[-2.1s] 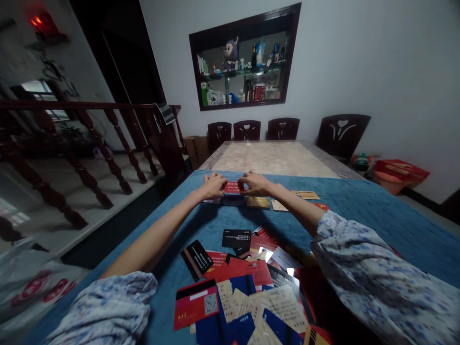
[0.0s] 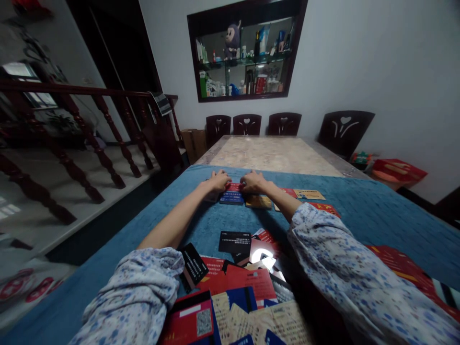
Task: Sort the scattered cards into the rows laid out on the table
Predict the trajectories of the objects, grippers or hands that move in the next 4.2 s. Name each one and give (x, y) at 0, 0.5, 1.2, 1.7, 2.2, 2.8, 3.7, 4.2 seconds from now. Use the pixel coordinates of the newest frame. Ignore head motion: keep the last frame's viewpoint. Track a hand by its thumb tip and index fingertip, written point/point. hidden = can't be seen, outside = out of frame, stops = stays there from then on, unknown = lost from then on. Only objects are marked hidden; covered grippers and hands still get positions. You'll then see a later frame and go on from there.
black card with white text: (234, 242) (234, 242) (234, 242) (230, 242) (232, 241) (227, 241) (221, 231) (221, 229)
left hand: (226, 187)/(231, 187) (221, 192)/(226, 193) (213, 219)/(220, 221) (220, 239)/(227, 236) (223, 251)/(229, 241) (215, 249)/(222, 242) (208, 230)/(215, 227) (203, 229)/(216, 220)
right hand: (242, 190)/(241, 186) (243, 187)/(241, 189) (246, 213)/(244, 215) (246, 238)/(243, 235) (245, 242)/(240, 237) (238, 247)/(236, 238) (236, 229)/(231, 229) (239, 229)/(227, 221)

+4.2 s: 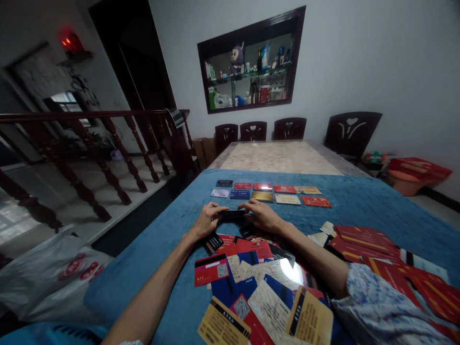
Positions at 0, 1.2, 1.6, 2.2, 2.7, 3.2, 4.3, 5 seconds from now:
black card with white text: (233, 216) (234, 212) (234, 213) (233, 210) (226, 196) (226, 185) stops
left hand: (218, 216)/(229, 210) (224, 221)/(231, 205) (225, 222)/(231, 206) (221, 216)/(230, 205) (215, 201)/(224, 194) (216, 190)/(223, 184) (218, 186)/(223, 186) (217, 185)/(224, 178)
right hand: (247, 216)/(237, 210) (245, 221)/(238, 207) (244, 222)/(239, 206) (241, 218)/(240, 206) (234, 203)/(233, 193) (231, 192)/(231, 185) (232, 187)/(233, 184) (231, 187)/(230, 180)

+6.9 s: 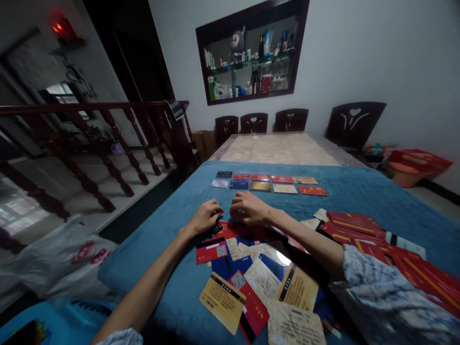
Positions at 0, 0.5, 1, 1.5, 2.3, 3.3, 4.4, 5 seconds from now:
red VIP card with QR code: (211, 250) (207, 253) (212, 243) (214, 240) (218, 218) (219, 209) stops
black card with brown stripe: (215, 229) (209, 223) (208, 215) stops
left hand: (219, 213)/(224, 216) (205, 232)/(210, 237) (210, 248)/(214, 238) (211, 247)/(215, 237) (206, 215)/(212, 218) (209, 213)/(211, 211) (209, 216)/(215, 211) (213, 218)/(217, 207)
right hand: (233, 216)/(233, 218) (220, 257)/(213, 245) (222, 245)/(217, 233) (223, 242)/(218, 229) (231, 216)/(227, 217) (229, 210)/(222, 201) (226, 210)/(224, 209) (231, 210)/(223, 204)

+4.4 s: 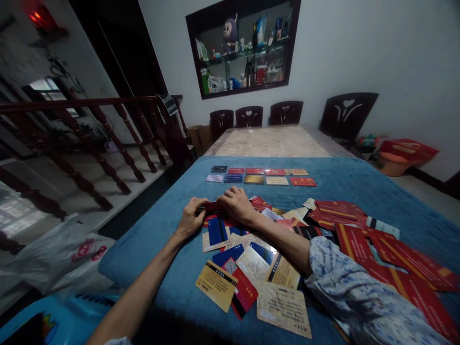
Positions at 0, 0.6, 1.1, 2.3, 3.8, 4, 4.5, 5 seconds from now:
red VIP card with QR code: (213, 207) (216, 205) (216, 204) (218, 202) (272, 191) (279, 190) (296, 185) (304, 179)
left hand: (204, 209)/(209, 204) (208, 211)/(212, 200) (206, 207)/(210, 198) (212, 210)/(213, 196) (262, 198)/(265, 189) (269, 197)/(271, 188) (287, 192)/(286, 186) (295, 184)/(294, 180)
right hand: (220, 203)/(218, 202) (225, 203)/(218, 198) (224, 208)/(217, 196) (228, 208)/(225, 196) (284, 199)/(281, 193) (291, 198)/(287, 191) (309, 194)/(303, 187) (315, 186)/(310, 179)

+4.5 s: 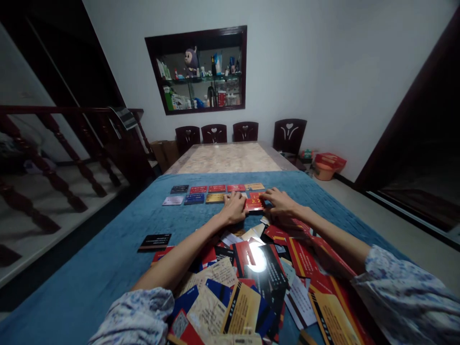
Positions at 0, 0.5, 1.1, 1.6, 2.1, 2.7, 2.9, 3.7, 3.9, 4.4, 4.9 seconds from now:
red VIP card with QR code: (254, 203) (261, 196) (261, 195) (260, 196) stops
blue card with black stripe: (166, 275) (166, 275) (166, 275) (166, 275) (166, 275) (166, 275) (166, 275) (166, 275) (166, 275) (159, 252) (162, 243)
gold card with black stripe: outside outside outside outside outside outside outside (172, 341) (163, 337) (143, 329) (148, 308)
pile of assorted cards: (214, 292) (214, 292) (214, 292) (214, 292) (214, 292) (214, 292) (214, 292) (218, 286) (213, 275) (205, 256) (204, 252)
left hand: (247, 211)/(247, 204) (255, 201)/(254, 197) (254, 201)/(253, 198) (255, 202)/(254, 196) (227, 218)/(232, 211) (194, 263)/(202, 254) (183, 289)/(194, 277) outside outside/(194, 331) (175, 288)/(190, 274) (186, 254)/(197, 246)
right hand: (267, 210)/(261, 204) (271, 201)/(267, 195) (271, 200)/(267, 196) (270, 199)/(267, 198) (261, 196)/(258, 189) (224, 222)/(218, 218) (213, 243)/(208, 241) outside (206, 332)/(185, 326) (194, 280)/(183, 274) (194, 242)/(194, 245)

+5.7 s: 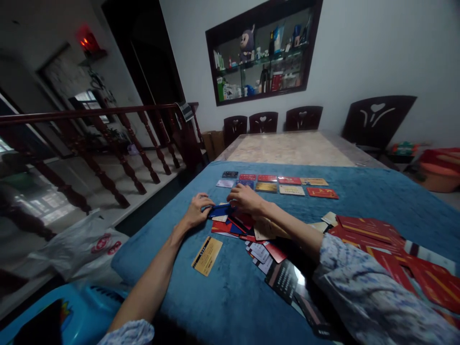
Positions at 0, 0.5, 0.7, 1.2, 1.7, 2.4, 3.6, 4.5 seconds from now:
blue card with black stripe: (221, 210) (219, 212) (219, 214) (219, 213) (222, 206) (223, 200) (224, 198) (224, 202)
left hand: (210, 206)/(215, 207) (212, 219)/(217, 212) (212, 220)/(218, 211) (213, 219)/(217, 213) (213, 205)/(217, 207) (216, 204)/(220, 202) (215, 201)/(218, 191) (216, 208)/(223, 198)
right hand: (229, 203)/(228, 203) (228, 216)/(225, 210) (228, 219)/(225, 211) (228, 220)/(226, 211) (233, 206)/(231, 207) (230, 204)/(229, 204) (234, 197)/(229, 198) (232, 200)/(228, 197)

